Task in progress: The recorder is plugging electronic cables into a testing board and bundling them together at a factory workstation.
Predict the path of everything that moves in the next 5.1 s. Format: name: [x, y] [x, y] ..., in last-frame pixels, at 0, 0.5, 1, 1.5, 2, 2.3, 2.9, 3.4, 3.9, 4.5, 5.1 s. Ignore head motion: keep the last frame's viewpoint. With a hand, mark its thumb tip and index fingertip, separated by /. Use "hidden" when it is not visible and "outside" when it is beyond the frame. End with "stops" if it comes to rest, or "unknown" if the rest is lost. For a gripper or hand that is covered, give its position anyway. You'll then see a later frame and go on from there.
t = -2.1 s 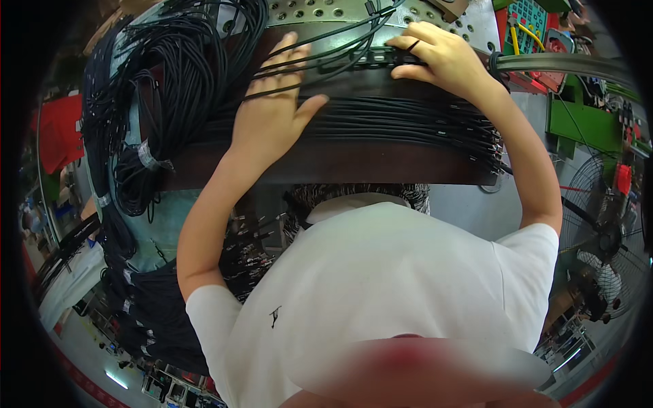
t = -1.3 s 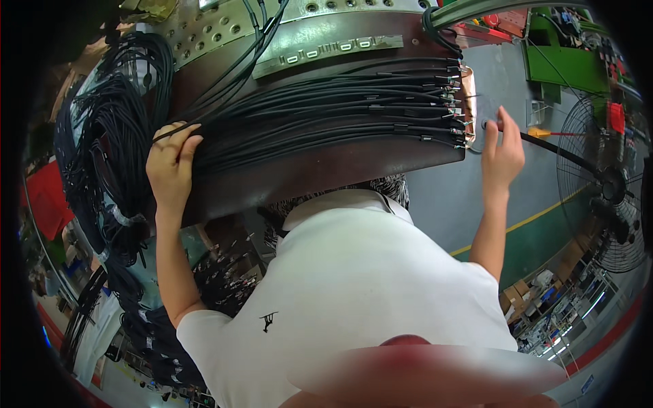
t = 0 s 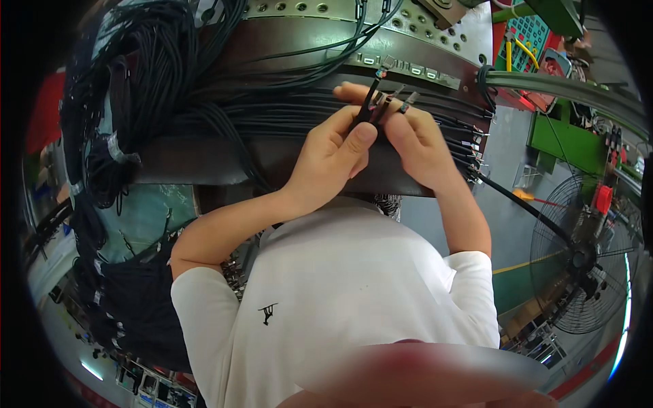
slotted metal jig bar: [402, 68] [402, 68] [402, 68] [402, 68] [402, 68] [402, 68] [402, 68] [402, 68] [358, 85] [375, 80] [375, 80]
bunch of four black cables: [367, 117] [346, 107] [342, 106] [364, 102] [356, 104] [352, 106] [349, 125] [341, 128] [334, 122] [344, 127] [361, 127]
left hand: [377, 126]/[381, 132] [365, 121]/[370, 132] [352, 111]/[367, 122] [354, 113]/[363, 134] [352, 110]/[361, 126] [358, 103]/[372, 119] [351, 103]/[367, 129] [352, 115]/[361, 132] [338, 97]/[364, 132] [357, 108]/[373, 140] [373, 102]/[372, 132]
right hand: [382, 109]/[354, 92] [364, 99]/[344, 98] [360, 99]/[342, 96] [366, 103]/[361, 102] [364, 104]/[364, 107] [367, 105]/[366, 105] [386, 97]/[386, 82] [405, 67]/[402, 59] [367, 80]/[367, 76] [389, 77]/[391, 68] [389, 94]/[382, 78]

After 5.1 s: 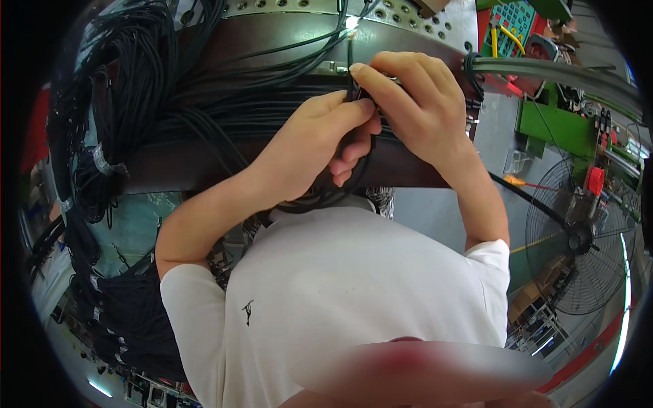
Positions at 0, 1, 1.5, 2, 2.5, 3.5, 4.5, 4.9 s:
slotted metal jig bar: [339, 68] [366, 72] [369, 72] [370, 72] [384, 77] [384, 77] [378, 76] [340, 69]
slotted metal jig bar: hidden hidden hidden hidden hidden [326, 37] [339, 34] [339, 34]
bunch of four black cables: [321, 49] [321, 49] [321, 49] [321, 49] [358, 15] [101, 65] hidden hidden
bunch of four black cables: [357, 117] [371, 111] [403, 130] [382, 139] [378, 147] [378, 147] [378, 147] [373, 152]
black plastic molding runner: hidden hidden hidden hidden hidden [321, 49] [345, 43] [345, 43]
left hand: [363, 94]/[364, 124] [382, 114]/[376, 162] [420, 166]/[396, 202] outside outside [66, 68]/[81, 73] [317, 88]/[320, 59] [326, 72]/[339, 56]
right hand: [379, 84]/[372, 68] [395, 81]/[395, 74] [416, 76]/[418, 64] [414, 88]/[417, 80] outside [353, 33]/[358, 10] [495, 130]/[504, 119] [387, 66]/[380, 47]

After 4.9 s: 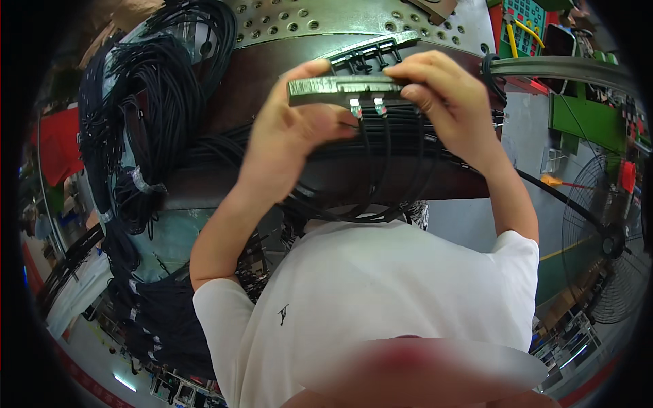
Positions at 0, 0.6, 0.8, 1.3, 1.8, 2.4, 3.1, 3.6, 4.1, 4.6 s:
bunch of four black cables: [390, 173] [329, 37] [323, 39] [348, 44] [352, 55] stops
black plastic molding runner: [367, 58] [367, 58] [367, 58] [367, 58] [367, 58] [367, 58] [367, 58] [367, 58] [367, 58] [409, 32]
left hand: [335, 102]/[351, 78] outside outside outside outside outside [261, 192]/[255, 183] [258, 187]/[256, 176] [389, 222]/[400, 179] [239, 141]/[236, 111]
right hand: [400, 83]/[390, 65] outside outside outside outside outside [444, 185]/[447, 177] [452, 179]/[454, 171] [395, 80]/[399, 45] [415, 44]/[430, 48]

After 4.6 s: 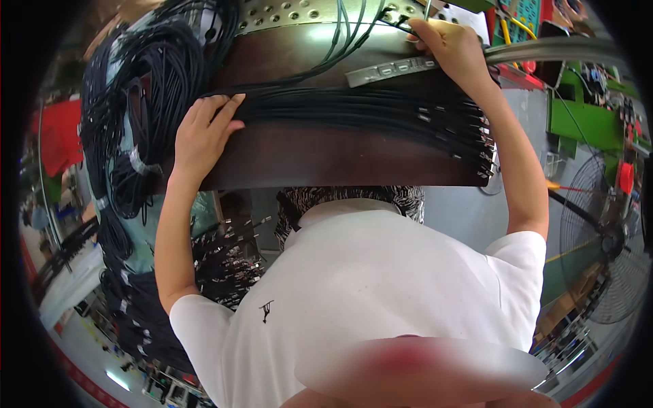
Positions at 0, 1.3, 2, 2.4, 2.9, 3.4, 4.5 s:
slotted metal jig bar: [398, 69] [398, 69] [398, 69] [385, 77] [364, 80] [369, 79] [391, 80]
bunch of four black cables: hidden [485, 132] [378, 101] [363, 100] [343, 113] [342, 116] [372, 124]
left hand: [237, 126]/[236, 96] [471, 143]/[456, 154] [380, 120]/[389, 123] [365, 108]/[383, 120] [341, 113]/[361, 130] [342, 121]/[358, 126] [356, 79]/[390, 76]
right hand: [409, 36]/[423, 41] [521, 150]/[498, 121] [377, 91]/[357, 114] [405, 86]/[408, 62] [378, 86]/[379, 79] [398, 76]/[397, 69] [415, 84]/[422, 78]

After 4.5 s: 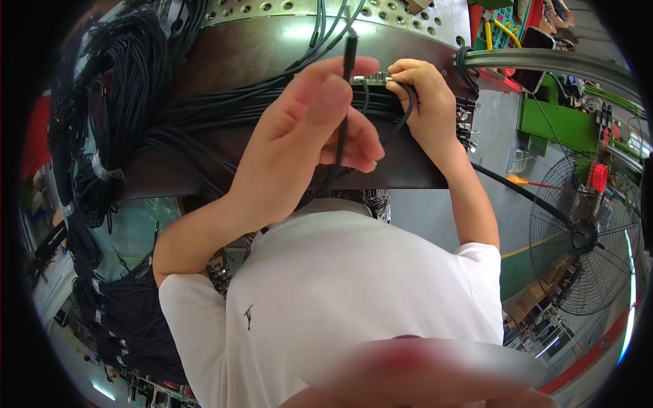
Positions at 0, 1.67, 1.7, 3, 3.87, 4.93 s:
slotted metal jig bar: [365, 79] [366, 80] [366, 80] [356, 77] [364, 80] [351, 82]
bunch of four black cables: [318, 46] [318, 46] [318, 46] [318, 46] [344, 12] hidden
bunch of four black cables: [345, 128] [364, 144] [364, 145] [373, 143] [363, 141] [356, 152]
left hand: [332, 80]/[369, 76] [398, 121]/[372, 145] [396, 120]/[373, 149] [327, 124]/[333, 125] outside [279, 106]/[290, 129]
right hand: [391, 83]/[399, 77] [409, 96]/[407, 88] [409, 94]/[407, 87] [414, 84]/[412, 79] outside [372, 90]/[371, 71]

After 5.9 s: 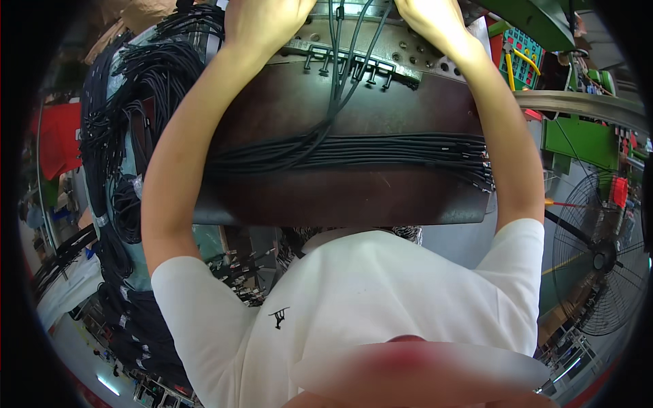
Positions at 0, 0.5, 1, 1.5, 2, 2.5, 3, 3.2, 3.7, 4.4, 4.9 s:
slotted metal jig bar: [352, 59] [352, 59] [352, 59] [352, 59] [352, 59] [352, 59] [352, 59] [352, 59] [352, 59] [378, 74] [372, 74]
bunch of four black cables: [342, 82] [342, 86] [342, 86] [342, 86] [342, 86] [342, 86] [342, 86] [342, 86] [342, 86] [303, 67] [291, 87]
black plastic molding runner: [349, 67] [349, 67] [349, 67] [349, 67] [349, 67] [349, 67] [349, 67] [349, 67] [349, 67] [384, 55] hidden
left hand: outside outside outside outside outside [258, 215]/[253, 203] [260, 204]/[254, 191] [257, 204]/[253, 192] [385, 233]/[400, 194] [325, 75]/[318, 57] [293, 163]/[299, 137]
right hand: outside [383, 7]/outside [384, 1]/outside [392, 4]/outside [407, 9]/outside [436, 210]/[442, 201] [442, 200]/[445, 192] [442, 199]/[444, 191] [408, 103]/[414, 71] [394, 48]/[398, 61] [514, 181]/[527, 172]

